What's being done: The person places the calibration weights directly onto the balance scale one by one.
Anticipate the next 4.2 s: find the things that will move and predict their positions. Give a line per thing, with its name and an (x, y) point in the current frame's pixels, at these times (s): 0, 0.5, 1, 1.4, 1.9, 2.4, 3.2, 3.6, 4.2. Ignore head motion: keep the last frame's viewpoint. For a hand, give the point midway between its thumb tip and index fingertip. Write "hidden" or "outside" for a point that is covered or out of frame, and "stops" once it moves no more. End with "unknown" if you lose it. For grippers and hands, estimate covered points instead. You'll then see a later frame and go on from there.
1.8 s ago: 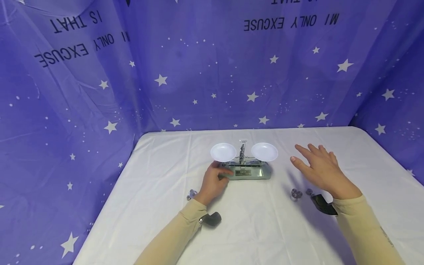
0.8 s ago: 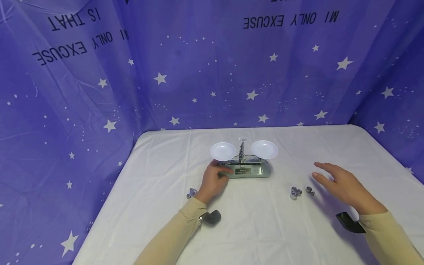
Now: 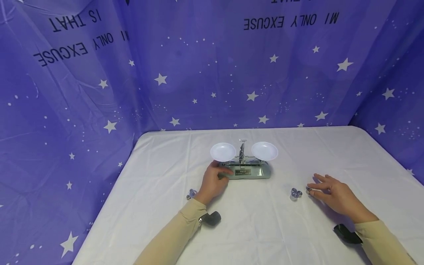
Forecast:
medium steel calibration weight: (309, 191) (309, 191) (309, 191) (309, 191) (309, 191) (308, 192) (308, 181) (302, 174) (301, 171)
right hand: (310, 191) (309, 192) (310, 191) (310, 191) (307, 193) (308, 195) (309, 182) (301, 175) (298, 171)

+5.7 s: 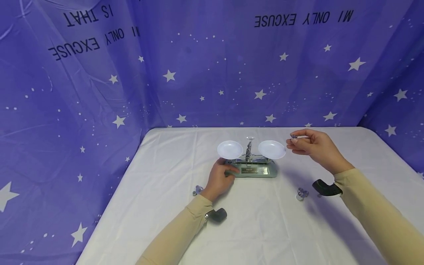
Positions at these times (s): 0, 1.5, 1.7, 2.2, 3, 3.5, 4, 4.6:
medium steel calibration weight: (294, 139) (268, 138) (267, 139) (264, 145) (262, 148) stops
right hand: (291, 139) (267, 139) (266, 140) (263, 146) (261, 150) (262, 150) (280, 149) (309, 169)

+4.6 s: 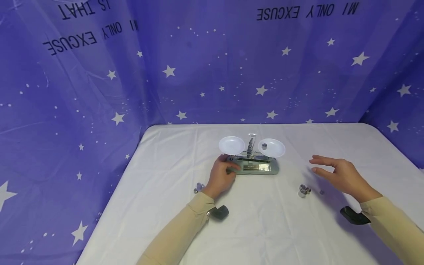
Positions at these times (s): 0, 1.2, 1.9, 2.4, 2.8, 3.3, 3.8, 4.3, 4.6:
tiny steel calibration weight: (322, 192) (322, 192) (322, 192) (322, 192) (321, 192) (322, 184) (322, 176) (320, 171) (317, 167)
right hand: (312, 167) (323, 193) (322, 194) (321, 194) (323, 192) (322, 186) (324, 176) (322, 169) (320, 165)

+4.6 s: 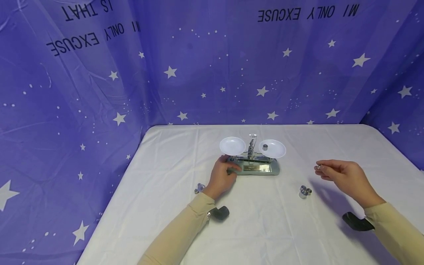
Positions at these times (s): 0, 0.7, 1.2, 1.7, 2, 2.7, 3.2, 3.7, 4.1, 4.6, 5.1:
tiny steel calibration weight: (318, 168) (304, 155) (297, 144) (287, 139) (280, 138) (272, 136) (269, 141) (266, 143) stops
right hand: (321, 166) (306, 154) (299, 143) (287, 138) (280, 136) (271, 134) (269, 140) (268, 143) (268, 144) (268, 143) (274, 140)

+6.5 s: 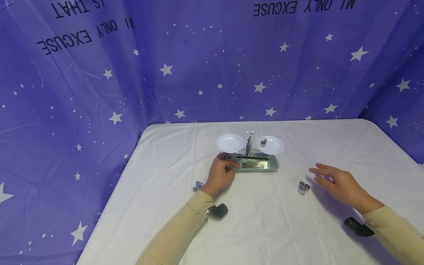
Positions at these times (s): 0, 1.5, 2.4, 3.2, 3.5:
small steel calibration weight: (307, 187) (307, 187) (307, 186) (307, 174) (308, 173)
right hand: (312, 176) (307, 188) (307, 188) (307, 176) (307, 174)

